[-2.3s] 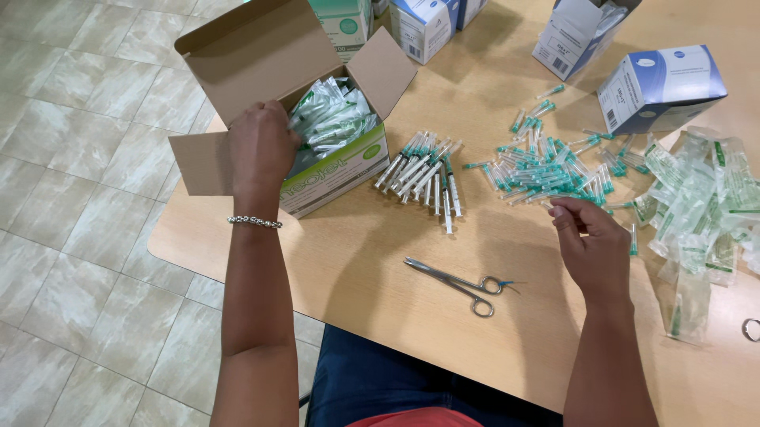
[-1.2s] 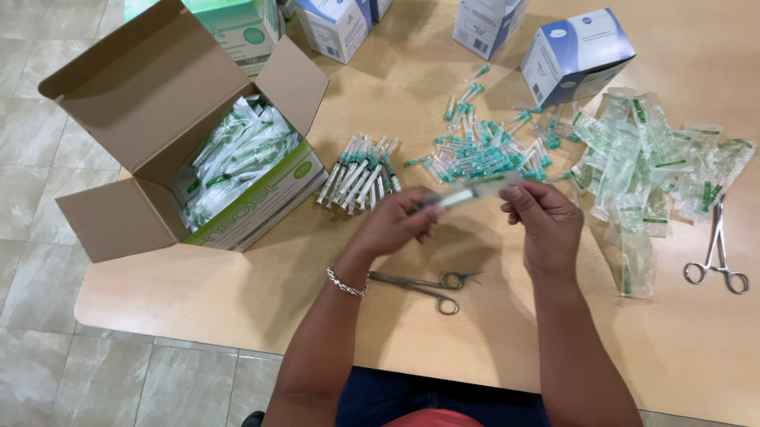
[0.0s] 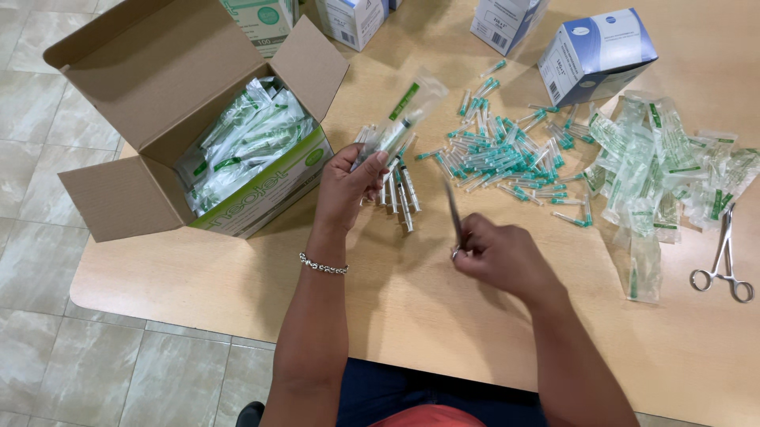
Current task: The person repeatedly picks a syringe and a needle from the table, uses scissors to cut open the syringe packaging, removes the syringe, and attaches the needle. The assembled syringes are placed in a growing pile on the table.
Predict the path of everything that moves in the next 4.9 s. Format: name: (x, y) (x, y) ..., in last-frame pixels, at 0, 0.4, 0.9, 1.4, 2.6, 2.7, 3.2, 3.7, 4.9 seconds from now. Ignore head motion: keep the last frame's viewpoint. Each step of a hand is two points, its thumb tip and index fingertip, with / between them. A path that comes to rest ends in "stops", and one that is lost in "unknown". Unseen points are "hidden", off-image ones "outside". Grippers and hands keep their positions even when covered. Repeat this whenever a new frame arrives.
steel scissors: (455, 219) (482, 198) (482, 196) (482, 196) (417, 275) stops
clear and green syringe wrapper: (401, 116) (426, 153) (427, 157) (430, 159) (453, 218) (454, 223) (468, 240) (511, 199) (621, 150)
small plastic syringe: (389, 140) (411, 167) (411, 171) (414, 172) (446, 218) (449, 224) (470, 219) (491, 213) (411, 169)
left hand: (382, 155)/(381, 158) (403, 178)/(398, 178) (404, 181)/(401, 179) (406, 181)/(403, 179) (434, 217)/(435, 212) (442, 225)/(445, 218) (454, 224)/(450, 222) (478, 238)/(472, 215) (411, 171)/(413, 162)
right hand: (453, 254)/(463, 240) (474, 247)/(476, 231) (469, 235)/(475, 236) (469, 235)/(476, 239) (458, 230)/(458, 219) (459, 233)/(455, 225) (460, 246)/(455, 244) (502, 188)/(515, 184) (645, 174)/(649, 164)

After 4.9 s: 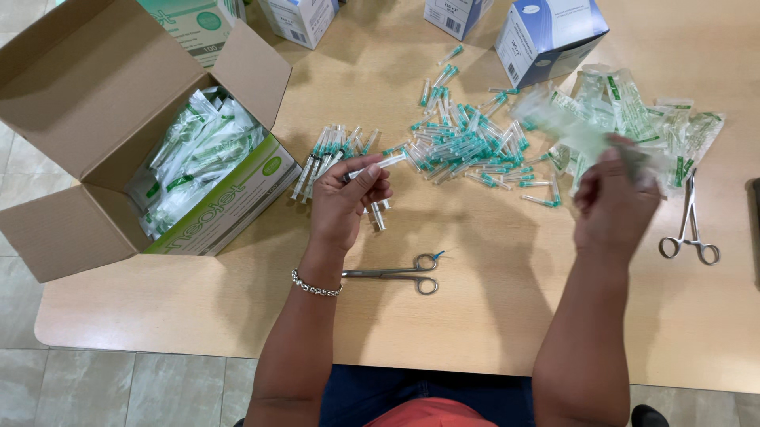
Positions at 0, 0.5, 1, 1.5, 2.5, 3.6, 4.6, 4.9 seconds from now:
clear and green syringe wrapper: (576, 130) (547, 138) stops
clear and green syringe wrapper: hidden hidden hidden hidden hidden hidden (370, 154) (458, 190)
small plastic syringe: (375, 167) (398, 169) (383, 175) (414, 194) (354, 154) (358, 167) stops
capped needle with teal hub: hidden hidden (490, 188) (468, 187) (376, 133) (375, 142) stops
left hand: (376, 169)/(378, 159) (390, 178)/(403, 169) (396, 178)/(388, 170) (418, 196)/(422, 184) (346, 162)/(354, 162) (206, 137)/(194, 125) (355, 155)/(355, 149) (439, 208)/(428, 179)
right hand: (607, 150)/(611, 140) (518, 172)/(536, 156) (490, 188)/(489, 173) (471, 189)/(482, 184) (475, 177)/(515, 144) (505, 171)/(498, 165) (455, 196)/(448, 185) (457, 185)/(463, 184)

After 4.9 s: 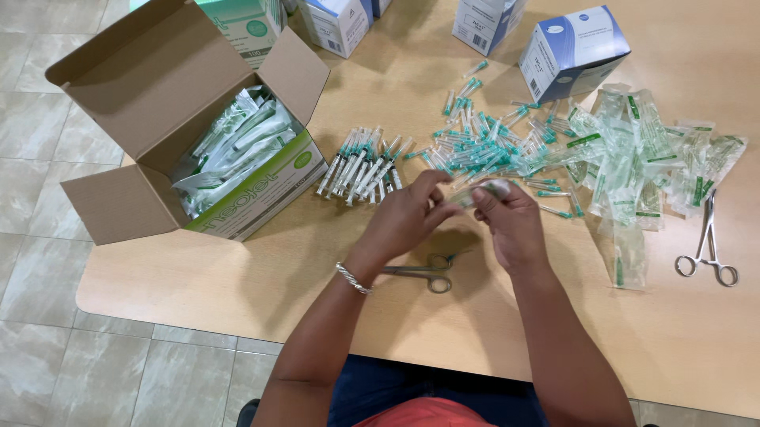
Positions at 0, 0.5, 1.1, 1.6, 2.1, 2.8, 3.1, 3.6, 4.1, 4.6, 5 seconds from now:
steel scissors: (413, 272) (413, 272) (405, 272) (456, 216) (463, 198) (447, 216) (405, 276) stops
clear and green syringe wrapper: (475, 193) (408, 175) (390, 135) (393, 139) (407, 164) (389, 140) (383, 128) (431, 214) (437, 218) (417, 195) (615, 135)
small plastic syringe: hidden (424, 185) (387, 155) (384, 157) (398, 176) (382, 156) (380, 152) (432, 217) (421, 207) (410, 197) (501, 207)
left hand: (455, 208)/(447, 181) (432, 177)/(437, 186) (382, 155)/(387, 148) (379, 161)/(375, 152) (400, 179)/(398, 169) (376, 156)/(380, 150) (373, 164)/(374, 143) (423, 216)/(425, 204) (435, 215)/(436, 213) (376, 169)/(376, 168) (379, 163)/(380, 168)
right hand: (474, 189)/(480, 188) (453, 198)/(461, 209) (434, 279)/(431, 266) (454, 255)/(466, 228) (458, 242)/(464, 235) (448, 271)/(456, 247) (432, 299)/(428, 260) (434, 236)/(442, 201) (441, 225)/(440, 221) (463, 211)/(460, 216) (652, 177)/(641, 189)

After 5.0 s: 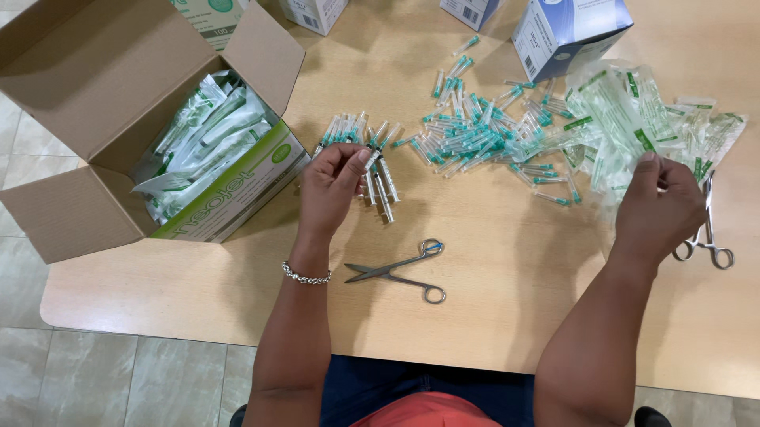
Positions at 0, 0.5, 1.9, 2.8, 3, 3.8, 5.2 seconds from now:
clear and green syringe wrapper: (620, 116) (611, 136) stops
small plastic syringe: (497, 195) (649, 208) (511, 183) (446, 195) (462, 173) (361, 166) hidden
capped needle with teal hub: hidden hidden (461, 202) (418, 189) (434, 150) (379, 136) hidden
left hand: (367, 153)/(368, 157) (451, 185)/(444, 182) (450, 205)/(459, 198) (412, 187)/(415, 192) (417, 170)/(368, 126) (357, 157)/(339, 151) (446, 209)/(444, 204)
right hand: (654, 159)/(642, 171) (686, 195)/(734, 175) (527, 165)/(538, 163) (461, 197)/(451, 202) (471, 177)/(458, 175) (468, 182)/(467, 178) (478, 172)/(484, 173)

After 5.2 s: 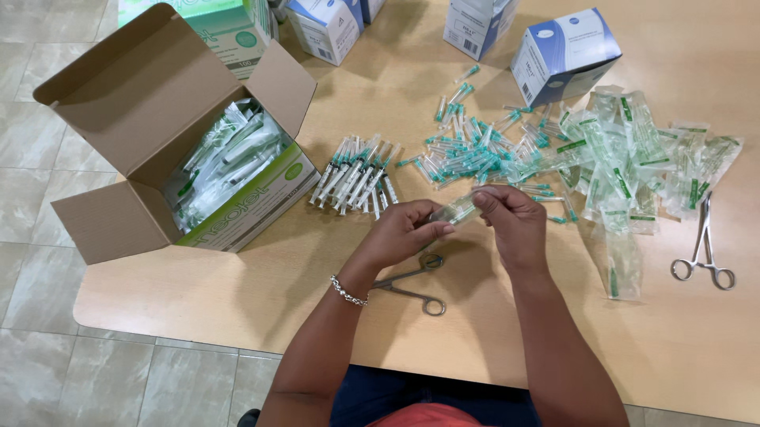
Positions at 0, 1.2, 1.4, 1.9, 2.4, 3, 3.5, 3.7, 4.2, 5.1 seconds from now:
steel scissors: (398, 282) (396, 271) (396, 273) (416, 228) (441, 208) (439, 206) (440, 210) (436, 228) (401, 274) (398, 276)
clear and green syringe wrapper: (461, 209) (372, 148) (373, 147) (373, 148) (388, 167) (389, 171) (391, 173) (379, 154) (386, 152) (421, 211)
small plastic syringe: (458, 212) (370, 163) (372, 162) (370, 163) (381, 178) (383, 182) (384, 183) (372, 166) (379, 166) (418, 212)
left hand: (447, 226)/(445, 221) (364, 170)/(367, 174) (363, 170)/(366, 174) (360, 169)/(362, 175) (375, 184)/(371, 185) (379, 188)/(374, 190) (379, 190)/(375, 190) (365, 175)/(365, 176) (371, 175)/(372, 173) (397, 209)/(392, 202)
right hand: (477, 191)/(482, 193) (427, 278)/(423, 268) (426, 272)/(420, 263) (424, 272)/(432, 247) (441, 253)/(443, 239) (436, 249)/(440, 243) (436, 248)/(442, 246) (429, 266)/(435, 247) (430, 293)/(432, 284) (446, 221)/(450, 209)

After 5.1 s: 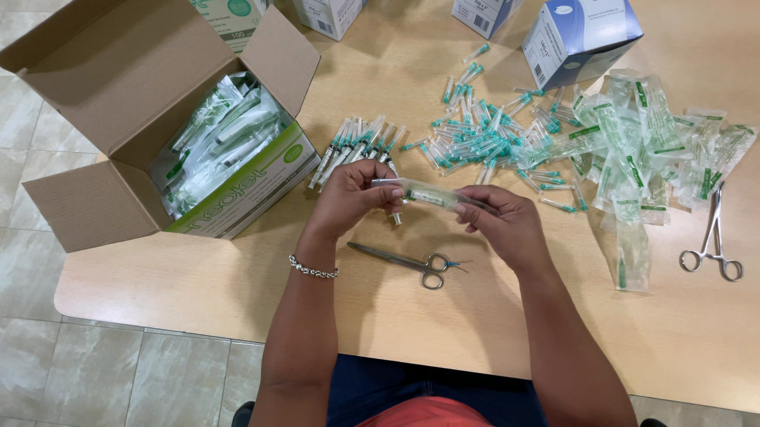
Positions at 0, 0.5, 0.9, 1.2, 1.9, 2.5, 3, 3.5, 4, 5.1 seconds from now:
clear and green syringe wrapper: (430, 196) (436, 224) (502, 177) (489, 179) (644, 131) (635, 120) stops
small plastic syringe: (425, 197) (452, 196) (474, 194) (459, 193) (408, 157) (416, 165) (419, 172) (426, 179) (432, 182) (371, 166)
capped needle with teal hub: (481, 173) (481, 173) (481, 173) (481, 173) (481, 173) (482, 177) (495, 175) (475, 176) (474, 179) (387, 140)
left hand: (402, 194)/(398, 186) (434, 217)/(432, 209) (450, 226)/(451, 206) (445, 206)/(447, 193) (404, 169)/(405, 172) (405, 174)/(415, 172) (402, 178)/(415, 169) (407, 181)/(422, 176) (413, 185)/(427, 182) (359, 161)/(360, 151)
right hand: (454, 207)/(458, 195) (428, 236)/(429, 218) (484, 185)/(509, 169) (486, 185)/(493, 186) (673, 165)/(655, 156) (476, 183)/(482, 166) (488, 179)/(505, 163) (485, 176)/(476, 171) (485, 177)/(477, 176) (473, 183)/(472, 169)

